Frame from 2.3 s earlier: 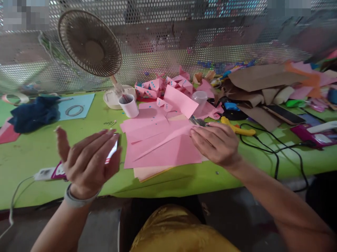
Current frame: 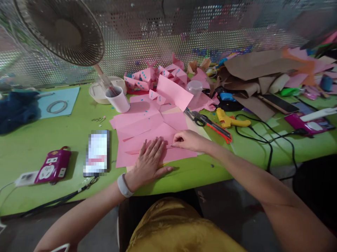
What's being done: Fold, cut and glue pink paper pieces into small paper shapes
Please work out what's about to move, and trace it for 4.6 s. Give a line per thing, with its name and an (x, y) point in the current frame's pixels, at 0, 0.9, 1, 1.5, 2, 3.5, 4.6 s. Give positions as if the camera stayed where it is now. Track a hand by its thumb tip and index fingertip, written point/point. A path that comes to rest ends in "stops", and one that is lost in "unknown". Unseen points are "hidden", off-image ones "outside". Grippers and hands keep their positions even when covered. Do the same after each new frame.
left hand: (172, 169)/(168, 142) (169, 166)/(169, 145) (168, 166)/(168, 146) (171, 168)/(166, 144) stops
right hand: (172, 146)/(176, 146) (163, 163)/(166, 140) (161, 167)/(164, 143) (165, 164)/(168, 142) (165, 164)/(168, 142) (157, 172)/(161, 145) (171, 164)/(172, 141)

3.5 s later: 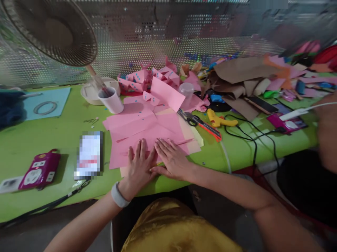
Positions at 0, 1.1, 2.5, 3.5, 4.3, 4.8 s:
left hand: (160, 167)/(156, 147) (165, 168)/(157, 145) (165, 171)/(163, 147) (165, 171)/(162, 145) (165, 171)/(159, 146) (150, 154)/(153, 150)
right hand: (151, 172)/(155, 145) (164, 163)/(166, 141) (163, 162)/(169, 141) (180, 159)/(185, 141) (171, 145)/(167, 140) (168, 148)/(166, 147)

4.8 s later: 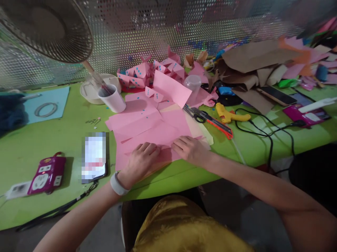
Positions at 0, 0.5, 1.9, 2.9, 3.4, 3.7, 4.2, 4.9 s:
left hand: (156, 154)/(159, 150) (155, 148)/(158, 145) (148, 144)/(144, 136) (176, 160)/(171, 138) (170, 159)/(169, 138) (171, 160)/(167, 139) (170, 160)/(164, 138) (177, 162)/(165, 137)
right hand: (176, 148)/(172, 147) (173, 143)/(174, 143) (175, 139)/(177, 141) (190, 131)/(189, 129) (164, 161)/(167, 138) (165, 160)/(167, 138) (164, 162)/(168, 138) (179, 150)/(187, 128)

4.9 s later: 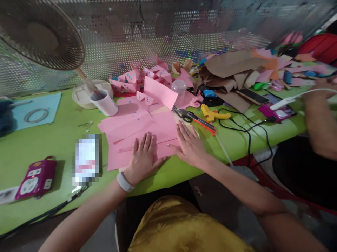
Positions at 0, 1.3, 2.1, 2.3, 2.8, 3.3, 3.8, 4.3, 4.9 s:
pink paper sheet with a narrow folded edge: (156, 141) (152, 143) (151, 141) (151, 141) (144, 135) (143, 135) (138, 138) (151, 143) (155, 148)
left hand: (167, 158)/(156, 136) (149, 166)/(137, 142) (147, 168)/(134, 141) (141, 168)/(126, 143) (144, 158)/(143, 162) (136, 127)/(141, 132) (139, 130)/(142, 134) (154, 143)/(153, 148) (159, 144)/(150, 155)
right hand: (168, 146)/(175, 127) (171, 146)/(178, 128) (166, 143)/(177, 142) (173, 140)/(183, 141) (158, 140)/(163, 140) (161, 134)/(153, 132) (155, 151)/(142, 152) (142, 121)/(150, 127) (147, 121)/(162, 126)

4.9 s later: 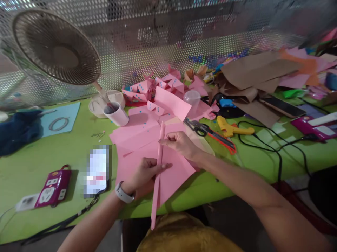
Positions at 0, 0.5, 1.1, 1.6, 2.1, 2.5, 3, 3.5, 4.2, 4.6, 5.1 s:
pink paper sheet with a narrow folded edge: (165, 169) (172, 154) (171, 170) (168, 187) (155, 173) (155, 171) (155, 173) (153, 169) (156, 151) (160, 155) (164, 159)
left hand: (169, 164)/(159, 175) (169, 173)/(156, 180) (160, 160)/(164, 163) (173, 177)/(155, 182) (152, 155)/(150, 157) (149, 151)/(150, 153) (151, 156)/(152, 152) (153, 159)/(154, 153) (165, 170)/(168, 160) (167, 173)/(168, 167) (164, 163)/(156, 175)
right hand: (157, 140)/(174, 144) (174, 120)/(187, 128) (161, 140)/(177, 142) (165, 133)/(167, 136) (161, 171)/(145, 170) (158, 170)/(149, 170) (158, 173)/(151, 172) (159, 172)/(152, 172) (156, 158)/(155, 144) (159, 154)/(160, 146) (157, 157)/(162, 156)

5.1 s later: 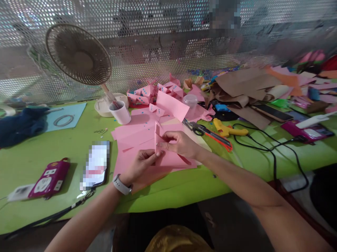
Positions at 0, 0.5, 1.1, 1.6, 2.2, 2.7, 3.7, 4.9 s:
pink paper sheet with a narrow folded edge: (164, 149) (164, 150) (164, 150) (156, 141) (151, 138) stops
left hand: (163, 152)/(155, 165) (163, 152)/(154, 166) (163, 153)/(153, 166) (152, 143)/(150, 155) (147, 141)/(151, 146) (146, 139)/(147, 143) stops
right hand: (157, 145)/(162, 147) (156, 143)/(160, 147) (157, 141)/(160, 147) (177, 117)/(168, 123) (155, 138)/(157, 141) (156, 138)/(160, 144) (152, 146)/(156, 149) (151, 147)/(153, 151)

